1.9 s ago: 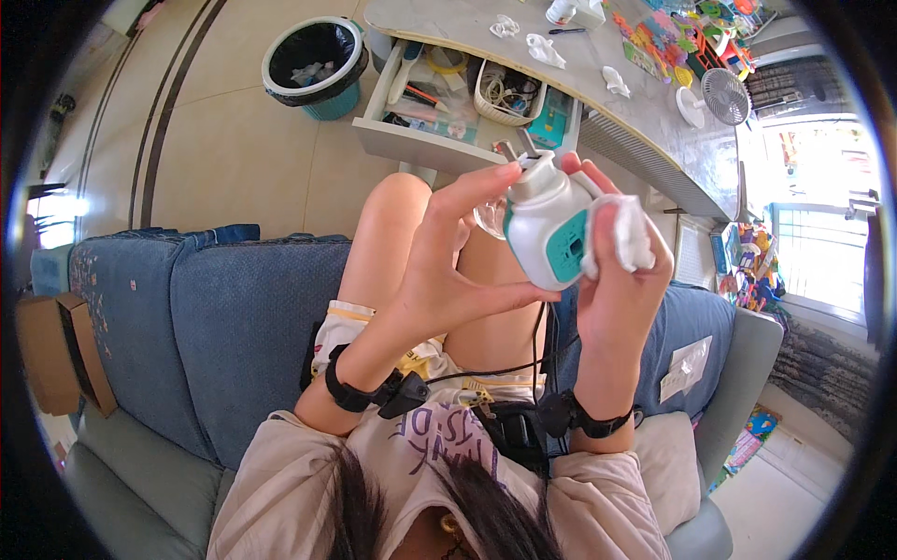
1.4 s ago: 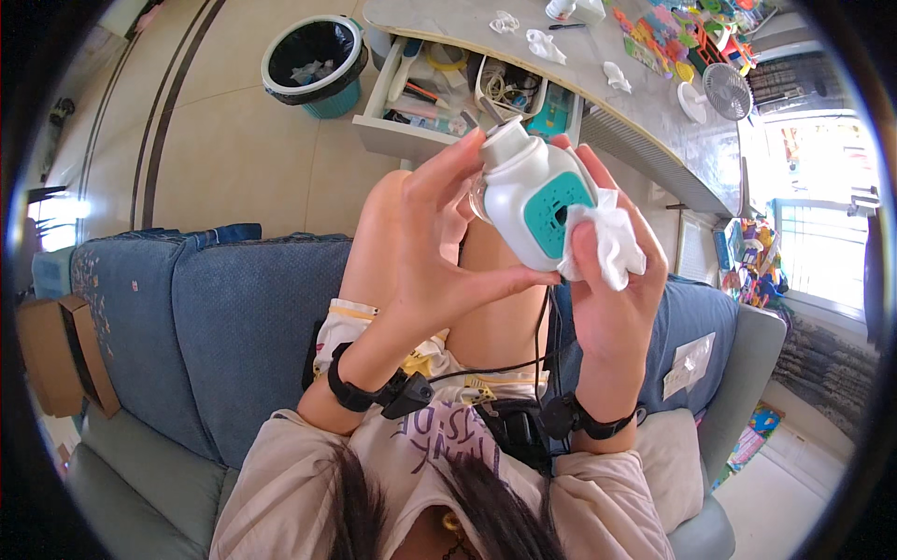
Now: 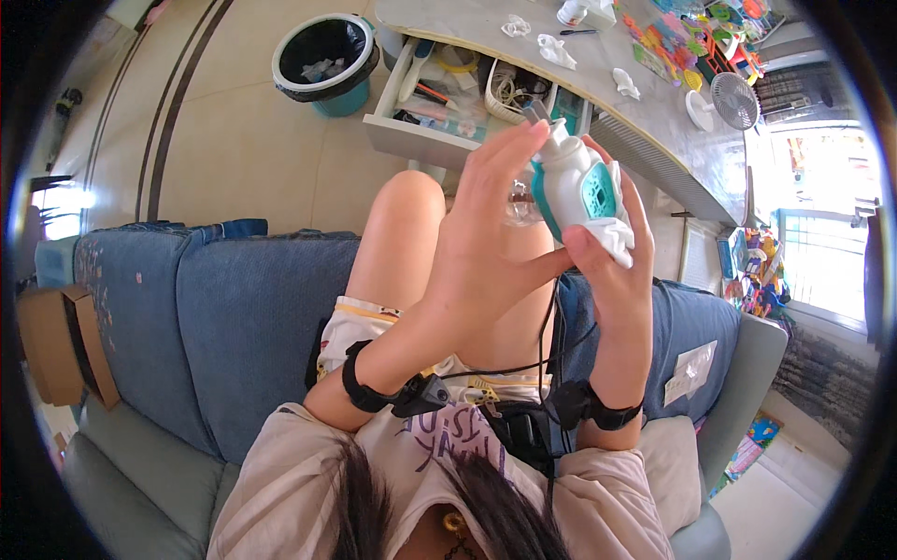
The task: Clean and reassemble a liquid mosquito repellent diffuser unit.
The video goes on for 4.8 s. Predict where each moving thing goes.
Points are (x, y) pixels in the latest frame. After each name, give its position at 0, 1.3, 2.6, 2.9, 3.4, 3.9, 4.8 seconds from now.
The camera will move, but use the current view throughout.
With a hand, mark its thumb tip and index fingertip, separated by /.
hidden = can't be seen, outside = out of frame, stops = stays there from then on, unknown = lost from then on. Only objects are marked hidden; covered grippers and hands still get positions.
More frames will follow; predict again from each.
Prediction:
white and teal mosquito repellent diffuser: (568, 188) (533, 158) (558, 188) (556, 177) (548, 172) (552, 174) (561, 182)
crumpled white tissue: (612, 227) (558, 191) (624, 232) (622, 229) (621, 225) (614, 232) (623, 242)
left hand: (573, 254)/(544, 128) (532, 173)/(497, 167) (534, 235)/(562, 159) (545, 228)/(537, 129) (539, 221)/(497, 118) (550, 234)/(507, 125) (552, 245)/(515, 129)
right hand: (573, 216)/(590, 144) (542, 210)/(570, 146) (570, 226)/(595, 137) (571, 225)/(602, 142) (578, 214)/(595, 142) (561, 235)/(593, 145) (551, 251)/(602, 145)

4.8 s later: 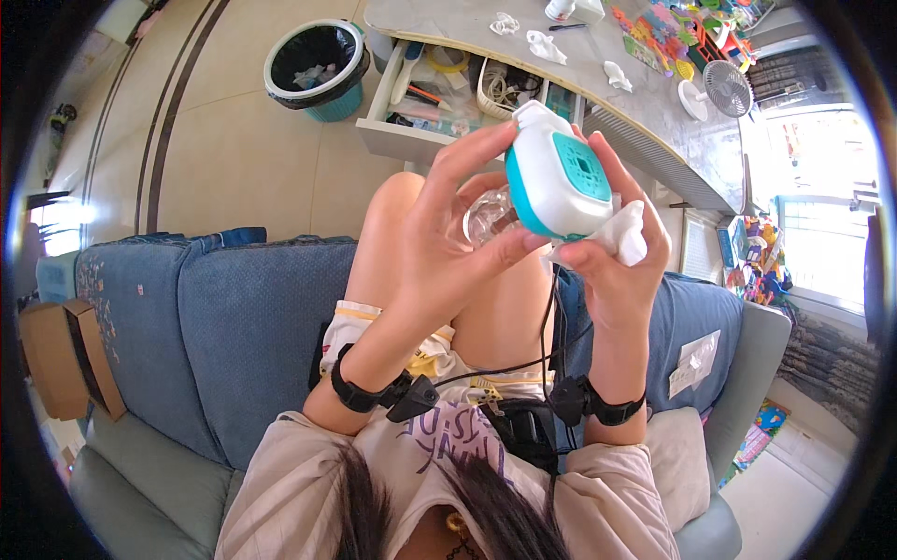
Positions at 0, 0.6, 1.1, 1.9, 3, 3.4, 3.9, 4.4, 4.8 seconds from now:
white and teal mosquito repellent diffuser: (552, 176) (555, 177) (548, 180) (536, 186) (482, 164) (454, 149) (450, 156) (453, 161) (487, 201)
crumpled white tissue: (617, 234) (617, 246) (615, 231) (596, 228) (520, 240) (478, 231) (501, 246) (490, 220) (507, 251)
left hand: (546, 240)/(504, 126) (546, 242)/(505, 126) (546, 253)/(498, 122) (488, 207)/(499, 135) (449, 177)/(459, 124) (432, 165)/(424, 121) (415, 180)/(420, 127) (425, 196)/(428, 132) (494, 264)/(436, 154)
right hand: (545, 246)/(593, 138) (557, 277)/(594, 138) (555, 249)/(594, 150) (528, 228)/(602, 183) (531, 185)/(502, 172) (488, 192)/(479, 158) (525, 169)/(474, 165) (491, 196)/(507, 146) (531, 175)/(495, 153)

